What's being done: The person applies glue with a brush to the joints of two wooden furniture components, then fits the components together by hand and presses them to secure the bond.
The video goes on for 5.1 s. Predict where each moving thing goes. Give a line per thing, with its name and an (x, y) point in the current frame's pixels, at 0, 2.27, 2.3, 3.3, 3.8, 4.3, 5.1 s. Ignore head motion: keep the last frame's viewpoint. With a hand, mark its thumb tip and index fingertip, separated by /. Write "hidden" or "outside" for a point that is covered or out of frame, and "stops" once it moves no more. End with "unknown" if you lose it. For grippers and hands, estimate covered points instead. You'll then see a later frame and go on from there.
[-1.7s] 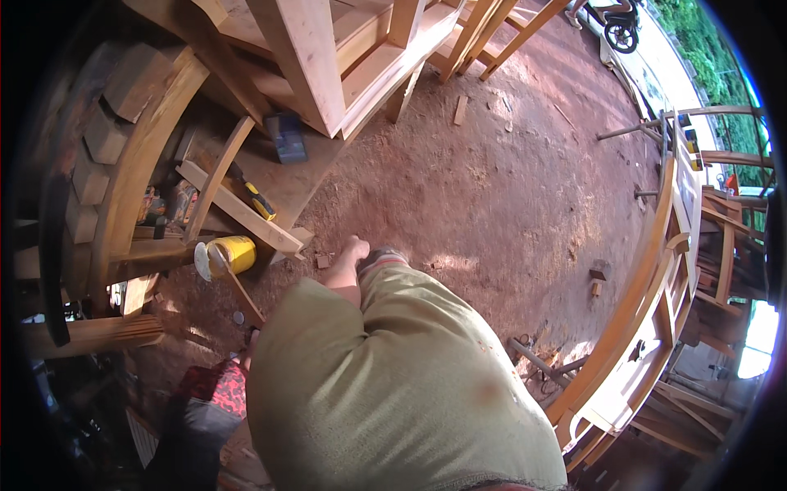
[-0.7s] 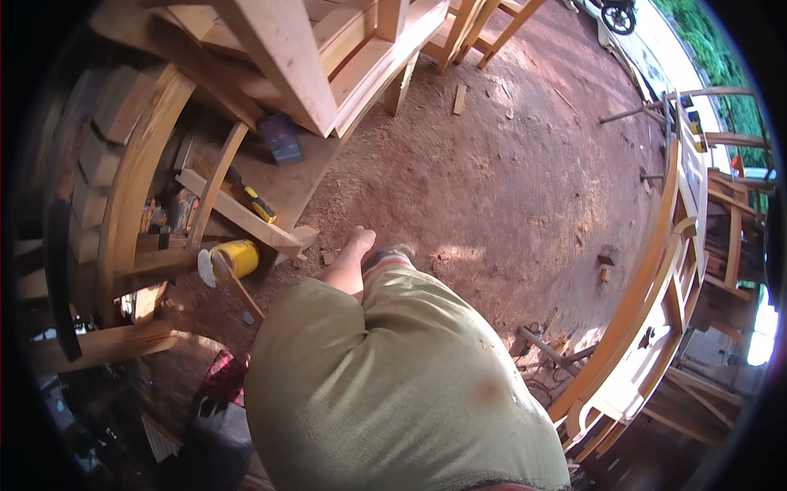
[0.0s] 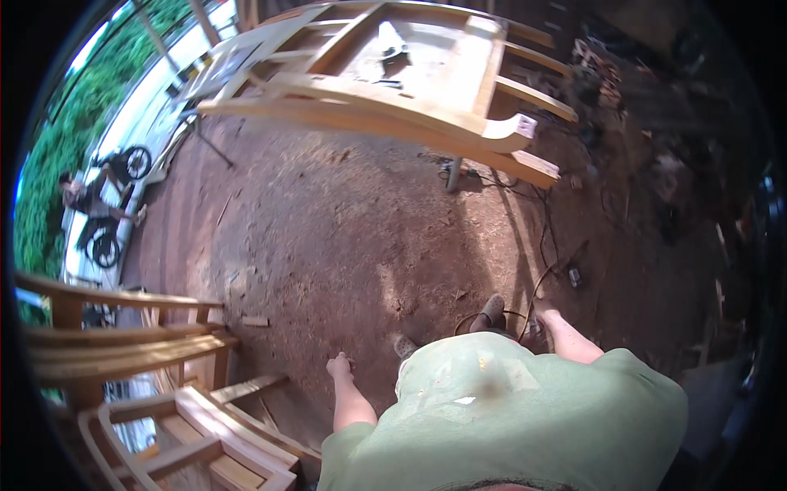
long wooden rail with curved ends: (375, 98) (464, 149) (470, 153) (455, 106) (588, 126) (603, 105) (587, 111)
left hand: (341, 352)/(343, 355) (501, 186)/(475, 197) (508, 189)/(480, 201) (485, 156)/(481, 158) (603, 165)/(588, 164) (604, 163)/(589, 162) (594, 106)/(589, 123)
right hand: (534, 303)/(534, 308) (603, 206)/(604, 213) (604, 206)/(605, 213) (611, 173)/(611, 178) (566, 57)/(555, 61) (581, 56)/(571, 59) (560, 48)/(550, 52)

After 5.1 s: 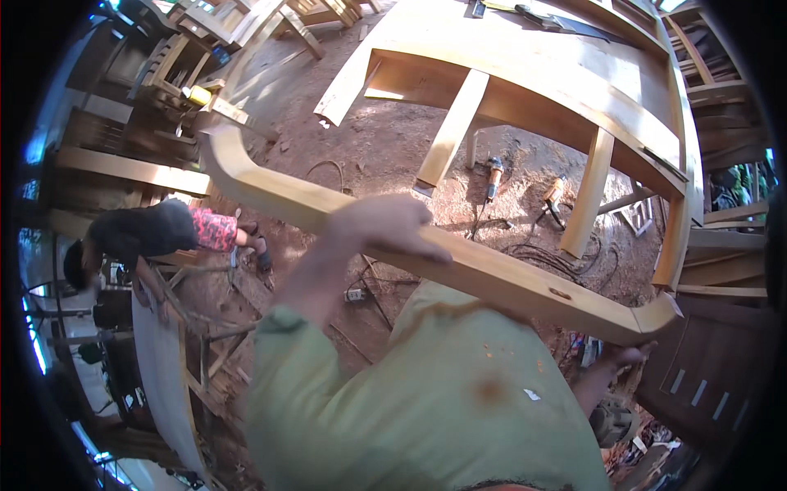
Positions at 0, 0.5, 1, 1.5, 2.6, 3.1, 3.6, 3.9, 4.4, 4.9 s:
long wooden rail with curved ends: (455, 264) (496, 280) (520, 273) (498, 275) (492, 283) (504, 275) (512, 277) (519, 277) (521, 282) (511, 286)
left hand: (440, 257)/(411, 234) (306, 227)/(314, 215) (320, 199)/(334, 194) unknown
right hand: (654, 341)/(649, 322) (670, 347)/(664, 316) (656, 343)/(649, 327) (648, 332)/(639, 318) (653, 327)/(644, 313) stops

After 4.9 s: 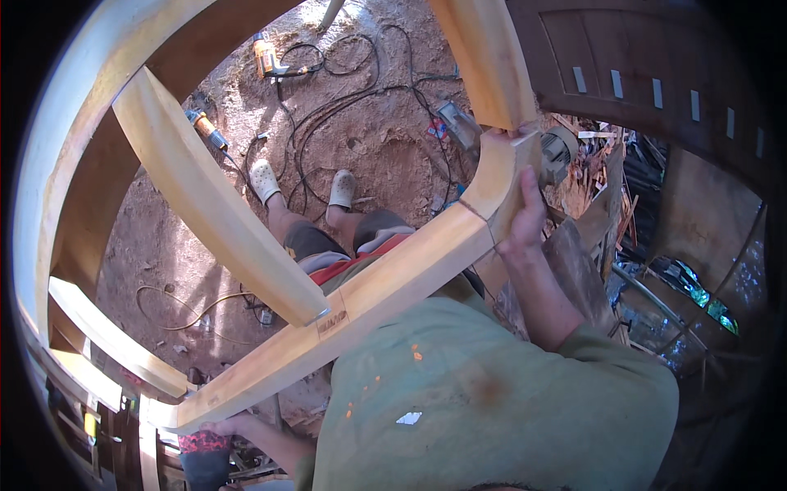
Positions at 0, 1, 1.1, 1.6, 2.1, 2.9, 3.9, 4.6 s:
right hand: (529, 170)/(506, 157) (528, 171)/(505, 156) (528, 172)/(503, 158) (523, 170)/(498, 156) (523, 175)/(491, 155) (521, 167)/(490, 152) (531, 100)/(495, 111) (534, 98)/(501, 112)

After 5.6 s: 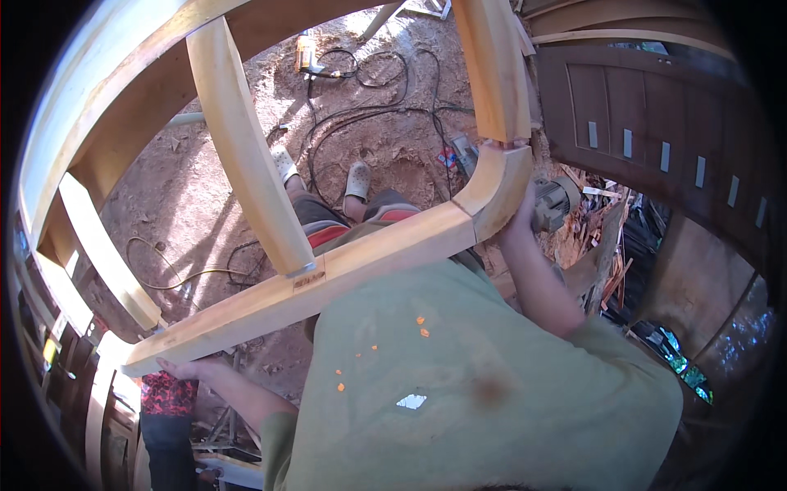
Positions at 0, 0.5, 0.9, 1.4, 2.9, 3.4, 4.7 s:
long wooden rail with curved ends: (280, 302) (264, 303) (255, 297) (263, 293) (265, 282) (257, 291) (249, 279)
left hand: (159, 364)/(162, 344) (167, 364)/(169, 346) (157, 350)/(157, 326) (155, 352)/(157, 319) (153, 348)/(152, 322) (157, 346)/(159, 320) (147, 347)/(147, 320)
right hand: (534, 167)/(501, 154) (526, 190)/(494, 179) (534, 136)/(495, 122) (540, 150)/(507, 129) (508, 176)/(479, 155) (491, 179)/(460, 164) (446, 230)/(443, 242)

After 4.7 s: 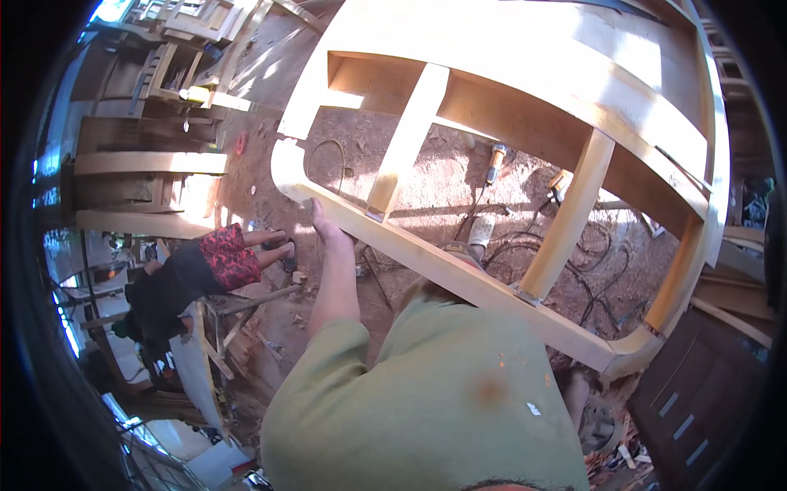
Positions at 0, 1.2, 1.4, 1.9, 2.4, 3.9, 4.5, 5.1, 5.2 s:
long wooden rail with curved ends: (445, 268) (444, 273) (438, 273) (433, 272) (434, 272) (428, 276) (426, 268) (432, 245) (433, 250)
left hand: (310, 201)/(330, 192) (337, 203)/(353, 199) (337, 205)/(353, 201) (337, 205)/(351, 200) (337, 204)/(350, 199) (320, 197)/(345, 198) (319, 188)/(337, 192) (326, 185)/(344, 186) (326, 187)/(345, 188)
right hand: (561, 367)/(549, 373) (400, 173)/(408, 186) (392, 176)/(394, 188) (388, 178)/(392, 189) (389, 179)/(392, 192) (550, 222)/(574, 209) (593, 431)/(589, 418) (607, 394)/(604, 363) (599, 406)/(593, 379)

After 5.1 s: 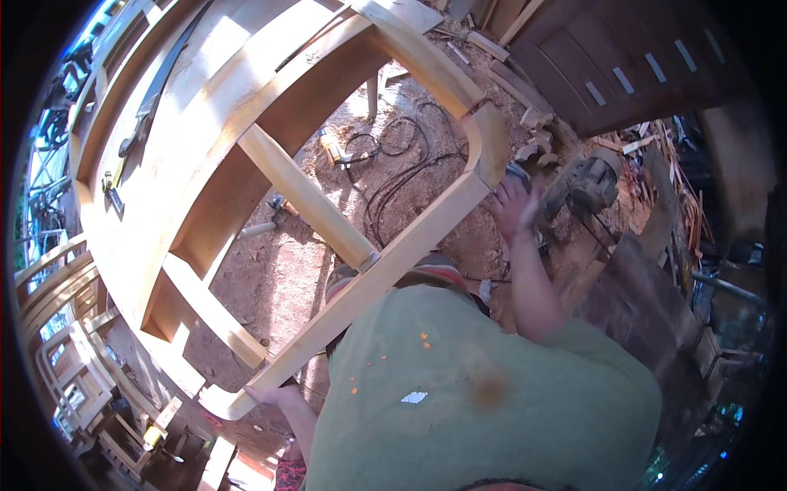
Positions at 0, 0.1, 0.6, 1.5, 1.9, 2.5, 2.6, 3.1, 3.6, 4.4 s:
left hand: (245, 386)/(255, 370) (246, 388)/(255, 370) (246, 389)/(258, 368) (250, 389)/(259, 367) (252, 394)/(261, 369) (260, 386)/(272, 364) (260, 384)/(271, 362) (253, 368)/(264, 345) (271, 365)/(287, 356) (253, 328)/(266, 339)
right hand: (543, 183)/(510, 175) (555, 194)/(526, 190) (564, 190)/(537, 183) (524, 131)/(497, 126) (476, 192)/(450, 190) (451, 208)/(433, 209) (432, 225)/(409, 229) (374, 259)/(359, 264) (359, 273)/(349, 274) (377, 296)/(355, 289)

